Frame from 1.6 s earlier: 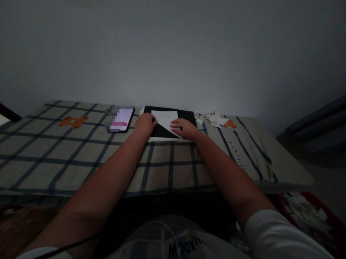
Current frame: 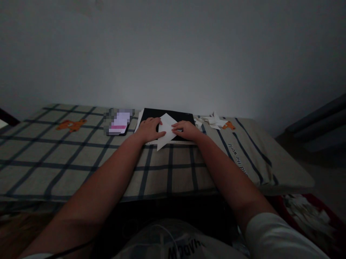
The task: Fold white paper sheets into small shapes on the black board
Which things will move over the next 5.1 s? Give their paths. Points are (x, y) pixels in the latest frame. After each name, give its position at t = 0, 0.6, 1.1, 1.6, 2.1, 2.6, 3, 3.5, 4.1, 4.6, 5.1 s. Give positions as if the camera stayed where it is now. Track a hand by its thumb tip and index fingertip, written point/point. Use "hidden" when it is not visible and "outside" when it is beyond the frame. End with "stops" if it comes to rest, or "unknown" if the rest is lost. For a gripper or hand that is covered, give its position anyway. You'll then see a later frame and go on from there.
white folded paper sheet: (167, 128) (168, 129) (169, 128) (171, 124) (169, 114) (177, 95) (170, 124) (171, 125) (172, 130) stops
left hand: (164, 133)/(162, 124) (165, 133)/(164, 122) (167, 134)/(165, 121) (164, 123)/(163, 111) (160, 115)/(153, 103) (146, 105)/(150, 106) (163, 120)/(163, 119) (168, 137)/(169, 133) (168, 141)/(170, 136) (169, 144)/(172, 136) (170, 139)/(170, 138)
right hand: (174, 132)/(171, 132) (175, 129)/(172, 124) (178, 127)/(174, 118) (181, 118)/(179, 111) (179, 116)/(181, 120) (190, 108)/(187, 108) (182, 128)/(177, 127) (178, 130)/(174, 130) (174, 143)/(171, 134) stops

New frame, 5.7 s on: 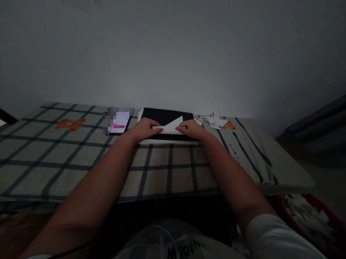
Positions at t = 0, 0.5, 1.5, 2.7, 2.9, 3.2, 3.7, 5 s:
left hand: (163, 130)/(162, 130) (163, 126)/(164, 125) (167, 132)/(169, 126) (169, 139)/(171, 130) (170, 137)/(169, 129) (171, 136)/(172, 126) (169, 138)/(170, 125) (172, 139)/(169, 127)
right hand: (176, 129)/(178, 134) (177, 129)/(175, 127) (178, 125)/(178, 125) (175, 129)/(174, 122) (175, 130)/(172, 125) (173, 132)/(170, 126) (173, 134)/(170, 127) (174, 135)/(171, 130)

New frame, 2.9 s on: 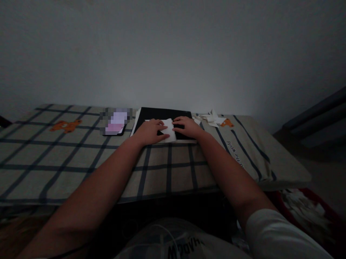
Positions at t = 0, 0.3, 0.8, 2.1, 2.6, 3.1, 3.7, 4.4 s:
right hand: (173, 129)/(171, 124) (172, 131)/(169, 125) (172, 133)/(168, 126) (172, 135)/(169, 129) (173, 134)/(169, 130) (175, 138)/(169, 130) (176, 139)/(170, 131) (173, 134)/(172, 133)

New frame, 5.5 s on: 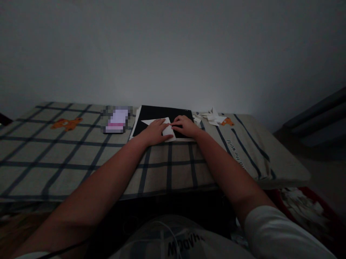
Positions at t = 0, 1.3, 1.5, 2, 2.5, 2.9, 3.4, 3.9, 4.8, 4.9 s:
right hand: (172, 128)/(169, 125) (171, 126)/(169, 120) (171, 126)/(169, 120) (173, 132)/(170, 124) (176, 135)/(172, 129) stops

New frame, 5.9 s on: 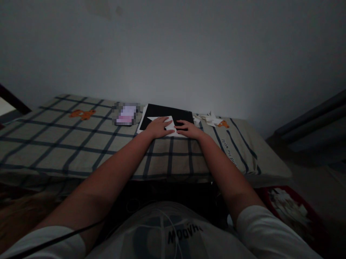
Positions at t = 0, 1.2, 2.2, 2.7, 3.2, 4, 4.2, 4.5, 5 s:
right hand: (177, 133)/(174, 128) (173, 120)/(173, 122) (174, 122)/(172, 122) (175, 125)/(175, 126) (178, 130)/(177, 131) (176, 132)/(175, 131) (176, 133)/(175, 133) (179, 134)/(177, 135) (179, 133)/(177, 135)

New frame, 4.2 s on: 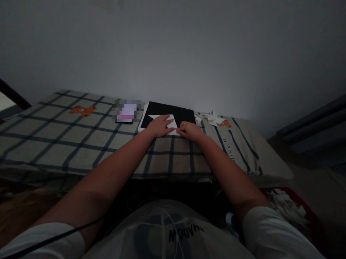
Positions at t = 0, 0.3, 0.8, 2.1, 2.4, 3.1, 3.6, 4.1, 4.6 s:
right hand: (177, 132)/(176, 132) (180, 133)/(178, 134) (180, 132)/(178, 133) (181, 134)/(179, 135) (179, 131)/(179, 133) (177, 124)/(178, 126) (176, 121)/(178, 123) (176, 119)/(177, 120) (175, 115)/(176, 117)

